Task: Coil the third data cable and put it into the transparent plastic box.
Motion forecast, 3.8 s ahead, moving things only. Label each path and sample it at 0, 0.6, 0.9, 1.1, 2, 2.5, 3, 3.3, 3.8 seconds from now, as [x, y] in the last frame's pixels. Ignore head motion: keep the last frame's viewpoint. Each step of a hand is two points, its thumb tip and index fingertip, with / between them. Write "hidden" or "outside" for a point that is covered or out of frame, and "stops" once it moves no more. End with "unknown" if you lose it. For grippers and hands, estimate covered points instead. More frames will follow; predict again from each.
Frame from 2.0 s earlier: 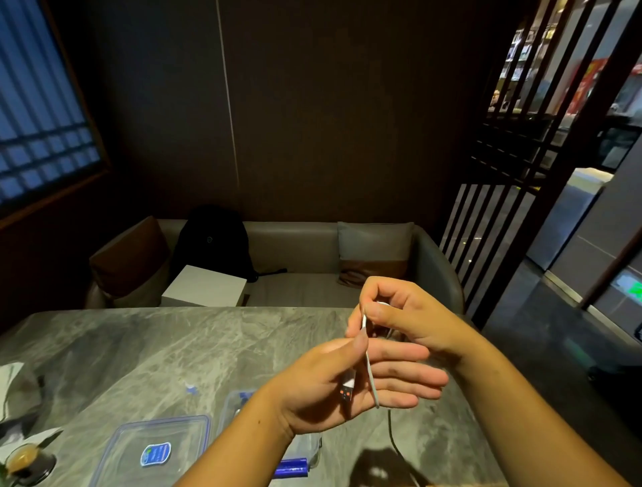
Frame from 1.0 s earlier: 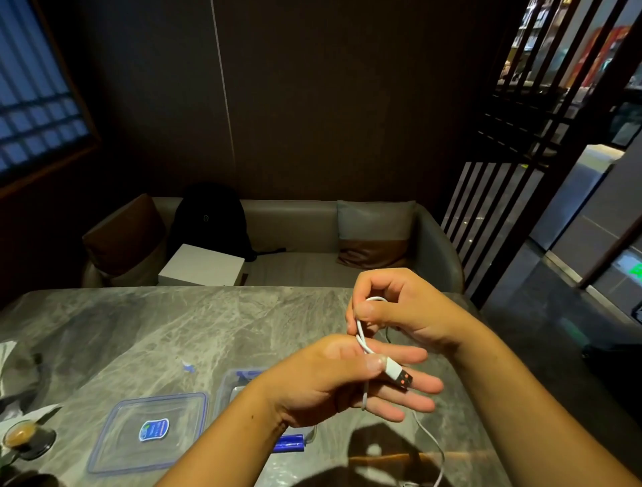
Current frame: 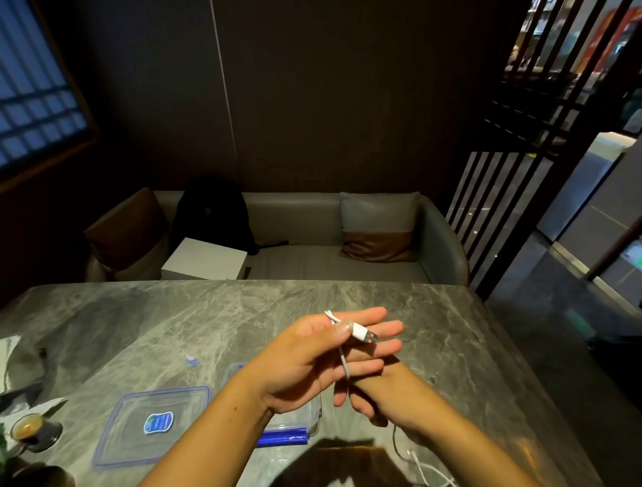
white USB data cable: [342, 346] [336, 370] [356, 390] [355, 375] [354, 358] [345, 352] [331, 339] [326, 331] [328, 343]
left hand: [356, 325]/[387, 313] [352, 344]/[375, 339] [364, 365]/[391, 369] [367, 368]/[395, 362] [377, 365]/[408, 362] [366, 357]/[398, 347] [351, 343]/[380, 327] [342, 331]/[367, 313] [345, 345]/[367, 334]
right hand: [351, 363]/[346, 394] [366, 398]/[383, 411] [375, 344]/[379, 353] [366, 328]/[368, 335] [358, 313]/[350, 318] [343, 319]/[335, 331] [339, 372]/[346, 401] [326, 399]/[315, 413] [373, 358]/[379, 371]

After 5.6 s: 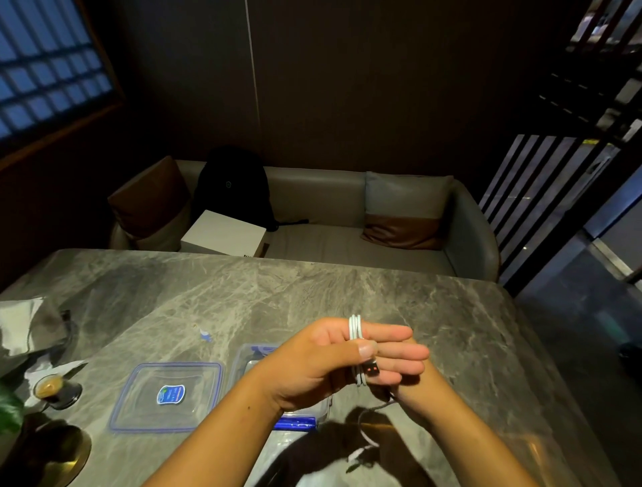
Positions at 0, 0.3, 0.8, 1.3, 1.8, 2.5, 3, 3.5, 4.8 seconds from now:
white USB data cable: [356, 336] [348, 327] [346, 321] [341, 326] [352, 343] [387, 364] [381, 351] [348, 325] [374, 366]
left hand: [381, 345]/[412, 330] [369, 331]/[398, 317] [367, 321]/[393, 309] [361, 328]/[385, 317] [372, 349]/[398, 339] [408, 377]/[431, 374] [407, 366]/[441, 357] [372, 328]/[401, 311] [398, 371]/[425, 369]
right hand: [366, 367]/[368, 370] [345, 373]/[334, 402] [353, 409]/[349, 424] [398, 378]/[408, 395] [437, 323]/[433, 329] [373, 300]/[380, 305] [373, 308]/[386, 335] [346, 368]/[339, 389] [393, 375]/[410, 381]

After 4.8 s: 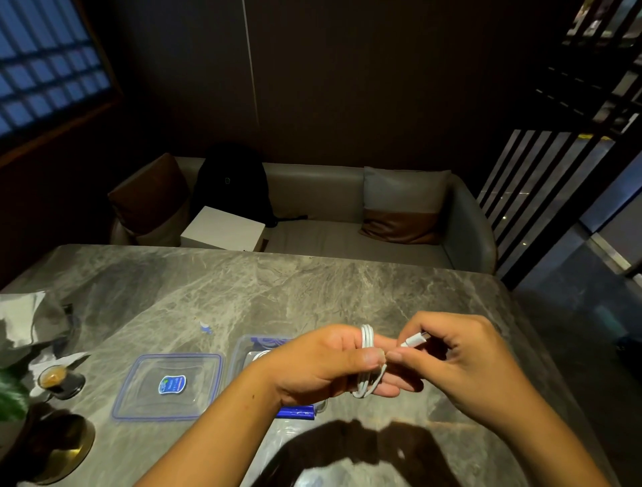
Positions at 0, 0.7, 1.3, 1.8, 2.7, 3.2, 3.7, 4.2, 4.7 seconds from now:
white USB data cable: [367, 346] [372, 364] [369, 356] [368, 353] [361, 376] [360, 378] [350, 368] [359, 375] [350, 370]
left hand: [390, 350]/[416, 350] [389, 367]/[415, 381] [378, 327]/[398, 352] [356, 323]/[378, 325] [363, 357]/[370, 351] [351, 352]/[366, 357] [345, 344]/[346, 350] [358, 354]/[360, 357] [350, 365]/[350, 355]
right hand: [385, 354]/[401, 360] [365, 336]/[349, 333] [378, 322]/[380, 337] [385, 330]/[386, 346] [381, 340]/[375, 365] [372, 340]/[372, 351] [348, 360]/[344, 357] [355, 365]/[360, 350] [373, 354]/[369, 359]

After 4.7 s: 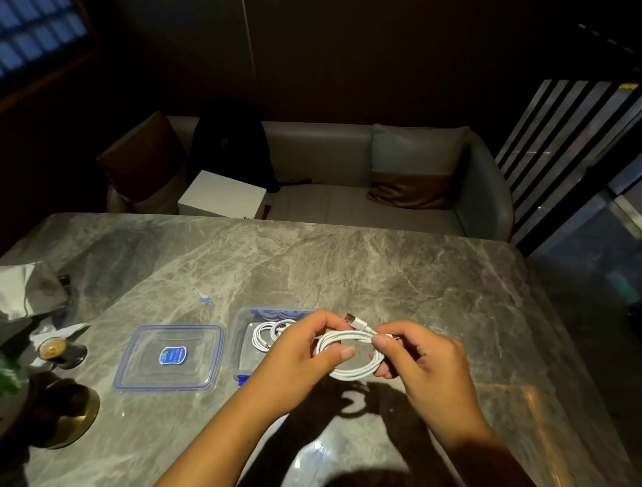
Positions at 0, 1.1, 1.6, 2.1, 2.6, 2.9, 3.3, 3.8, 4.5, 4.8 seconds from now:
left hand: [351, 348]/[351, 337] [353, 334]/[360, 326] [352, 334]/[363, 310] [351, 328]/[347, 335] [327, 311]/[328, 326] [338, 318]/[337, 329] [340, 327]/[339, 336] [350, 341]/[346, 349] [348, 351]/[352, 321] [353, 341]/[355, 353]
right hand: [377, 337]/[372, 342] [373, 335]/[368, 341] [377, 330]/[369, 338] [361, 340]/[364, 346] [360, 334]/[344, 330] [364, 337]/[348, 332] [367, 334]/[353, 332] [377, 337]/[366, 330] [376, 342]/[369, 324] [373, 338]/[360, 332]

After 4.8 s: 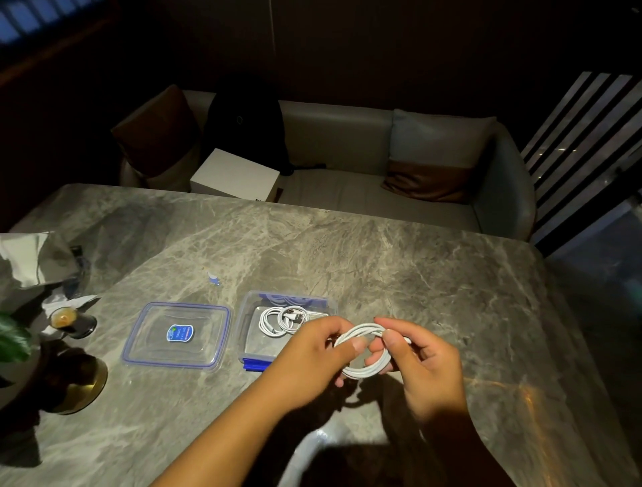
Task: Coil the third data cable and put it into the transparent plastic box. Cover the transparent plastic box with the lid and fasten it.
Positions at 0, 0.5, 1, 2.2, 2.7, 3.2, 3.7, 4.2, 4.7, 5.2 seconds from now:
white USB data cable: [363, 350] [362, 359] [358, 350] [300, 324] [301, 323] [300, 324] [296, 326] [296, 323] stops
left hand: [366, 336]/[366, 348] [347, 337]/[351, 342] [344, 327]/[347, 326] [283, 315]/[291, 312] [286, 315]/[285, 312] [284, 320]/[282, 319] [281, 321]/[276, 319] [281, 320]/[274, 318] [281, 319]/[272, 314] [282, 357]/[281, 325]
right hand: [386, 334]/[374, 328] [382, 340]/[373, 333] [374, 336]/[369, 325] [307, 327]/[306, 329] [308, 330]/[306, 327] [316, 318]/[311, 323] [307, 314]/[303, 325] [307, 319]/[303, 326] [296, 316]/[309, 310] [290, 366]/[307, 325]

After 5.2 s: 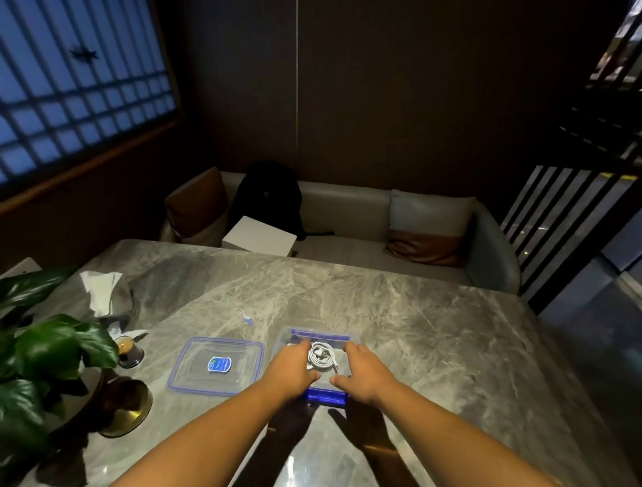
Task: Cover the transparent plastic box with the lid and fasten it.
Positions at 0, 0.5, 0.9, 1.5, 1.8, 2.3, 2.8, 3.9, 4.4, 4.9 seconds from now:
clear plastic lid with blue rim: [219, 365] [219, 365] [219, 365] [219, 365] [219, 365] [217, 364] [215, 350] [290, 348] [321, 355] [320, 360]
left hand: [321, 373]/[318, 347] [311, 388]/[308, 358] [267, 378]/[264, 355] [193, 365]/[194, 352] [194, 363]/[189, 344] [199, 363]/[177, 337] [199, 339]/[177, 330] [257, 337]/[250, 332] [287, 348]/[275, 345] [283, 353]/[273, 353]
right hand: [328, 379]/[339, 348] [328, 393]/[339, 359] [282, 387]/[294, 358] [215, 378]/[240, 350] [216, 377]/[250, 354] [215, 362]/[260, 350] [214, 337]/[253, 347] [322, 346]/[326, 345] [356, 352]/[355, 350] [355, 358]/[354, 364]

